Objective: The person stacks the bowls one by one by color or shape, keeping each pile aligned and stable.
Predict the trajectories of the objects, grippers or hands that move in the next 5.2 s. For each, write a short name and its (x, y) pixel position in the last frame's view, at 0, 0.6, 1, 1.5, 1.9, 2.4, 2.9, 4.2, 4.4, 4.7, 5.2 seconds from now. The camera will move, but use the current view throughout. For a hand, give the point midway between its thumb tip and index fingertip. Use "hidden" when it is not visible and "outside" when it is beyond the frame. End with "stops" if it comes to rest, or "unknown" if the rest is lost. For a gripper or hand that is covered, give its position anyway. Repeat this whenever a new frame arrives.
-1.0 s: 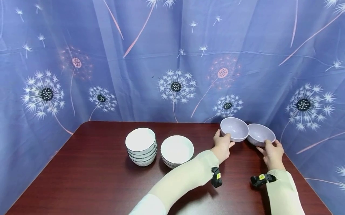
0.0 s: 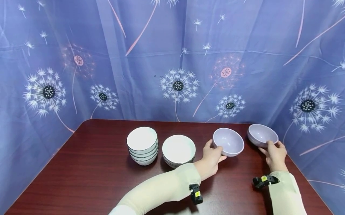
lavender bowl: (229, 142) (223, 150) (221, 152) stops
lavender bowl: (263, 136) (263, 136) (263, 136) (262, 136) (262, 136) (263, 136) (262, 135) (253, 132) (248, 132) (246, 132) (242, 132)
left hand: (220, 144) (214, 152) (212, 154) (210, 156) (210, 156) (211, 155) (213, 153) stops
right hand: (274, 141) (273, 141) (274, 141) (274, 141) (274, 141) (273, 141) (273, 141) (266, 135) (261, 135) (259, 134) (256, 133)

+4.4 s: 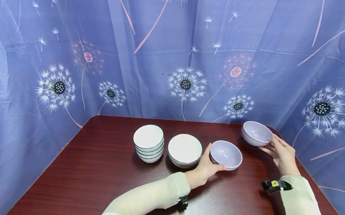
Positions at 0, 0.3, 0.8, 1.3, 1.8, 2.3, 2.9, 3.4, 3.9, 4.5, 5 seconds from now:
lavender bowl: (226, 156) (226, 156) (226, 155) (227, 156) (226, 157) (225, 160) (226, 164) (227, 166) stops
lavender bowl: (257, 134) (254, 133) (250, 134) (246, 136) (240, 139) (234, 144) (229, 148) (228, 150) stops
right hand: (271, 137) (269, 136) (266, 135) (261, 135) (255, 137) (249, 140) (244, 143) (242, 144) stops

